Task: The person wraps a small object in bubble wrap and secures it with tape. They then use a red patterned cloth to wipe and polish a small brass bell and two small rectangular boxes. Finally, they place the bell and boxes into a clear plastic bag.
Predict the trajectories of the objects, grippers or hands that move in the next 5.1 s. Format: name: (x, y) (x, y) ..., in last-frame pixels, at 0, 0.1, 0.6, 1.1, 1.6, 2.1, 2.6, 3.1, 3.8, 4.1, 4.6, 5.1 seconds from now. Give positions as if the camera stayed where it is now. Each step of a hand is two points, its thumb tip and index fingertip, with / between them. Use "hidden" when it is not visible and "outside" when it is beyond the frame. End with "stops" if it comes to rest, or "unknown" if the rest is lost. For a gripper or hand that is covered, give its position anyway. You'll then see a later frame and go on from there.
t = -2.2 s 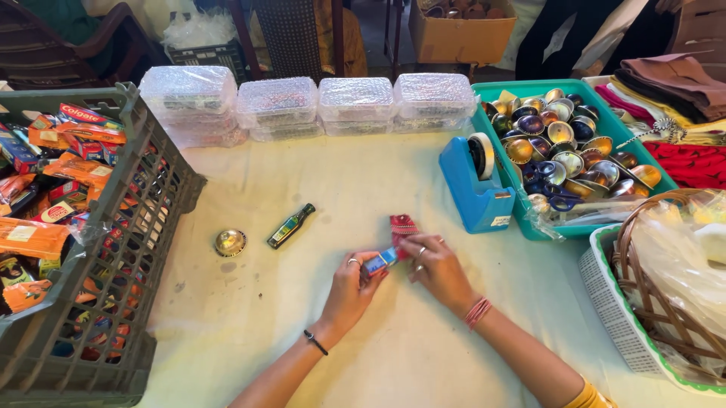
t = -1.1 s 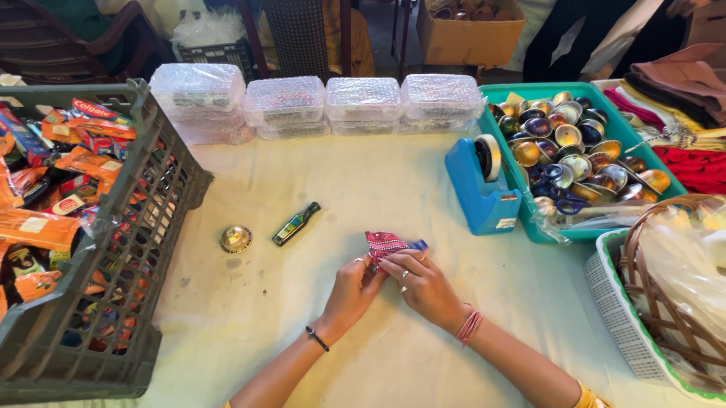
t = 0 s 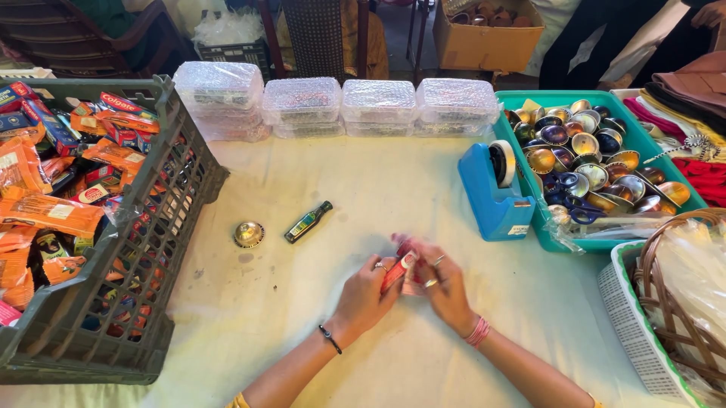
small red and blue toothpaste box: (396, 271) (393, 273) (401, 260) (389, 266) (382, 263) (318, 242) (259, 222) stops
red patterned cloth: (411, 258) (411, 262) (396, 257) (413, 251) (415, 271) (424, 263) (445, 237) (422, 247) (415, 250) (396, 262) (409, 253) (421, 244)
small dark green bottle: (307, 221) (307, 221) (307, 221) (307, 221) (307, 221) (307, 221) (381, 255) (392, 275) (394, 274) (396, 266) (390, 273) (395, 269)
left hand: (398, 276)/(392, 260) (400, 281)/(393, 263) (387, 282)/(376, 232) (389, 278)/(372, 234) (378, 265)/(368, 241) (283, 228)/(264, 209) (371, 269)/(371, 246) (395, 292)/(386, 245) (390, 289)/(387, 248) (385, 289)/(383, 247) stops
right hand: (420, 264)/(411, 245) (412, 271)/(404, 247) (393, 307)/(378, 279) (415, 285)/(393, 261) (423, 255)/(422, 275) (437, 244)/(431, 262) (454, 247)/(465, 218) (423, 270)/(408, 245) (419, 271)/(406, 250) (403, 287)/(387, 269) (411, 274)/(399, 254) (424, 269)/(413, 248)

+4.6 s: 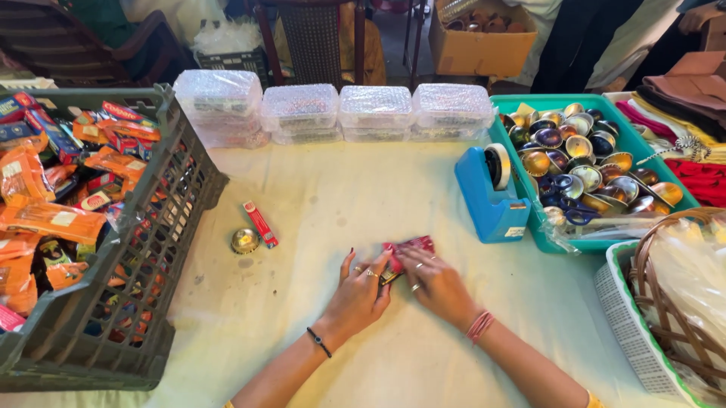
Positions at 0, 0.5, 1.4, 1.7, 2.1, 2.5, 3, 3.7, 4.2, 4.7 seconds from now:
red patterned cloth: (408, 253) (420, 244) (400, 252) (391, 257) (398, 252) (385, 260) (385, 262) (392, 252) (385, 260) (406, 259)
small dark green bottle: (390, 273) (396, 268) (383, 269) (396, 260) (390, 261) (389, 259) (392, 261) (390, 264) (394, 258) (376, 257)
left hand: (387, 287)/(386, 250) (386, 285)/(387, 250) (383, 274)/(378, 244) (377, 272)/(375, 240) (390, 282)/(384, 266) (391, 289)/(381, 264) (383, 287)/(378, 262) (385, 284)/(381, 259) (381, 287)/(377, 268) (355, 252)/(362, 245)
right hand: (411, 273)/(399, 255) (424, 268)/(412, 248) (422, 266)/(411, 244) (406, 289)/(383, 268) (409, 285)/(394, 263) (408, 291)/(388, 268) (406, 288)/(388, 270) (408, 279)/(396, 257) (407, 288)/(388, 265) (409, 273)/(400, 252)

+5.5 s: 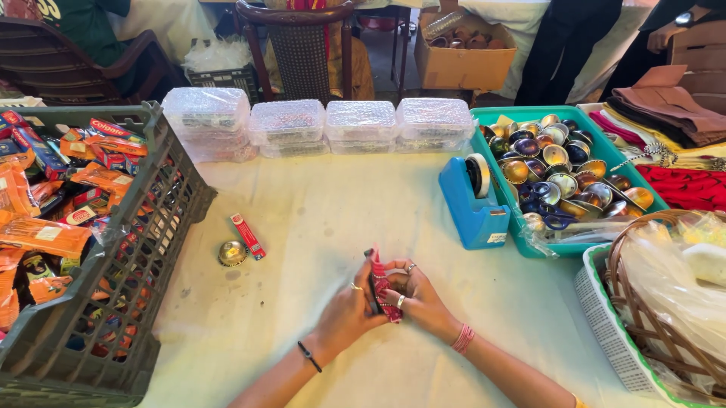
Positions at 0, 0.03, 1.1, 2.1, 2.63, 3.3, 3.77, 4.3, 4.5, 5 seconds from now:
red patterned cloth: (385, 288) (384, 288) (384, 256) (403, 278) (415, 272) (402, 278) (406, 278) (400, 293) (395, 314) (396, 311)
small dark green bottle: (372, 283) (372, 284) (380, 287) (376, 280) (358, 273) (379, 312) (391, 304) (402, 300) (387, 298) (355, 270)
left hand: (391, 321)/(364, 248) (391, 321)/(365, 250) (378, 299)/(389, 283) (362, 278)/(370, 270) (354, 278)/(372, 276) (376, 292)/(386, 321) (390, 310)/(385, 305) (414, 344)/(384, 285) (403, 329)/(376, 274) (384, 304)/(329, 247)
right hand: (386, 292)/(385, 268) (385, 293)/(381, 270) (404, 274)/(393, 254) (408, 266)/(399, 277) (430, 259)/(418, 268) (407, 266)/(391, 267) (407, 268)/(398, 276) (413, 266)/(391, 292) (396, 277)/(379, 301) (394, 281)/(395, 315)

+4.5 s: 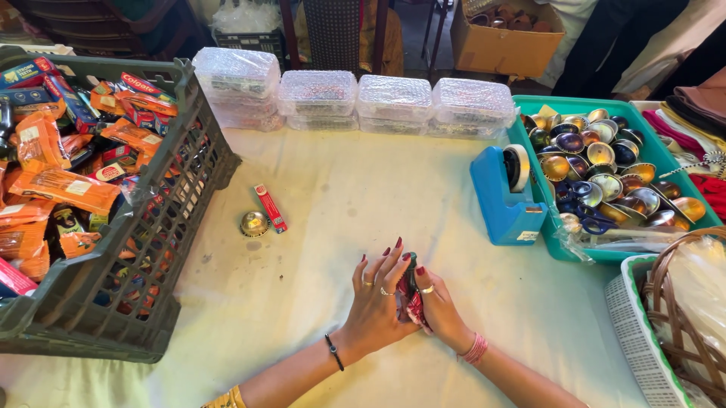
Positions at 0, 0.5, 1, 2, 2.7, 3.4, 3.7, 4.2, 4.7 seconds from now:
small red and blue toothpaste box: (270, 209) (270, 209) (281, 205) (280, 211) (301, 226) stops
red patterned cloth: (414, 301) (416, 299) (415, 284) (546, 276) stops
small dark green bottle: (411, 286) (382, 254) (298, 205) (296, 216) (308, 222) stops
clear plastic bag: hidden hidden hidden hidden hidden hidden outside outside (520, 196)
left hand: (425, 319)/(405, 260) (408, 292)/(359, 228) (311, 232)/(272, 194) (309, 235)/(301, 206) (365, 251)/(350, 230) outside outside (701, 237)/(686, 228) (485, 219)/(473, 217)
right hand: (424, 266)/(402, 288) (421, 270)/(417, 303) (419, 272)/(419, 263) (629, 277)/(631, 257) outside outside outside outside outside

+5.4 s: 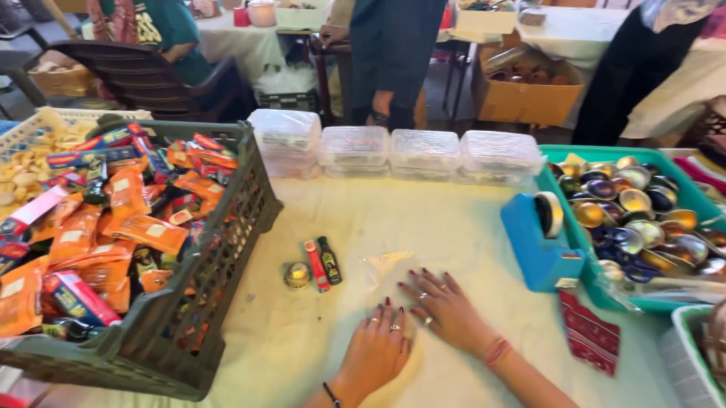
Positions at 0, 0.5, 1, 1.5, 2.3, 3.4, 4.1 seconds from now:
small red and blue toothpaste box: (315, 265) (315, 265) (267, 255) (273, 257) (276, 266) stops
small dark green bottle: (329, 262) (329, 262) (329, 262) (296, 259) (373, 287) (418, 277) (424, 271)
clear plastic bag: (389, 278) (370, 286) (378, 270) (378, 265) (366, 270) (379, 285) (374, 305)
left hand: (402, 343)/(397, 313) (340, 285)/(338, 262) (309, 275)/(282, 260) (298, 275)/(296, 253) (369, 306)/(368, 286) (384, 265)/(372, 239) (381, 272)/(374, 269)
right hand: (418, 311)/(403, 284) (376, 317)/(373, 288) (383, 308)/(365, 289) (381, 311)/(364, 297) (389, 296)/(380, 286) (427, 256)/(410, 251) (431, 252)/(417, 250)

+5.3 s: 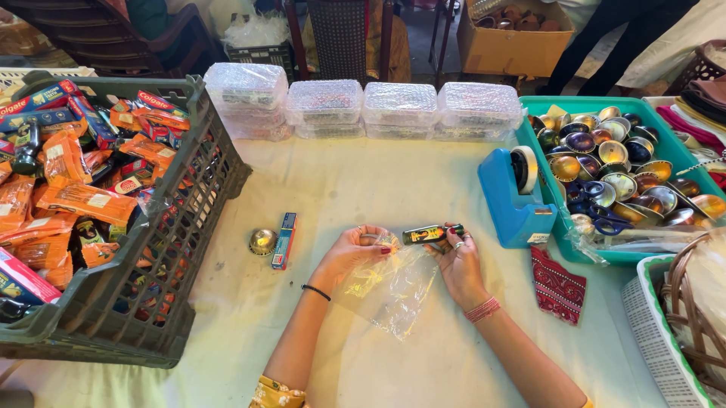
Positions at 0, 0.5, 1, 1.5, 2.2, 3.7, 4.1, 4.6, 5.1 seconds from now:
small dark green bottle: (431, 233) (431, 240) (406, 254) (374, 284) (397, 285) (397, 265) (397, 261) (393, 266) (382, 284)
clear plastic bag: (388, 286) (388, 283) (393, 296) (392, 297) (393, 292) (396, 296) (397, 292) (402, 293) (405, 295)
left hand: (385, 250)/(386, 236) (380, 234)/(382, 232) (404, 264)/(403, 252) (401, 256)/(398, 241) (389, 250)/(390, 241) (399, 266)/(400, 261) (393, 259)/(402, 261) (405, 267)/(406, 261) (408, 265)/(412, 256)
right hand: (451, 231)/(447, 225) (451, 233)/(448, 225) (422, 242)/(432, 234) (409, 256)/(405, 255) (418, 245)/(413, 243) (424, 253)/(420, 261) (431, 250)/(423, 244) (422, 258)/(422, 249) (418, 258)/(415, 259)

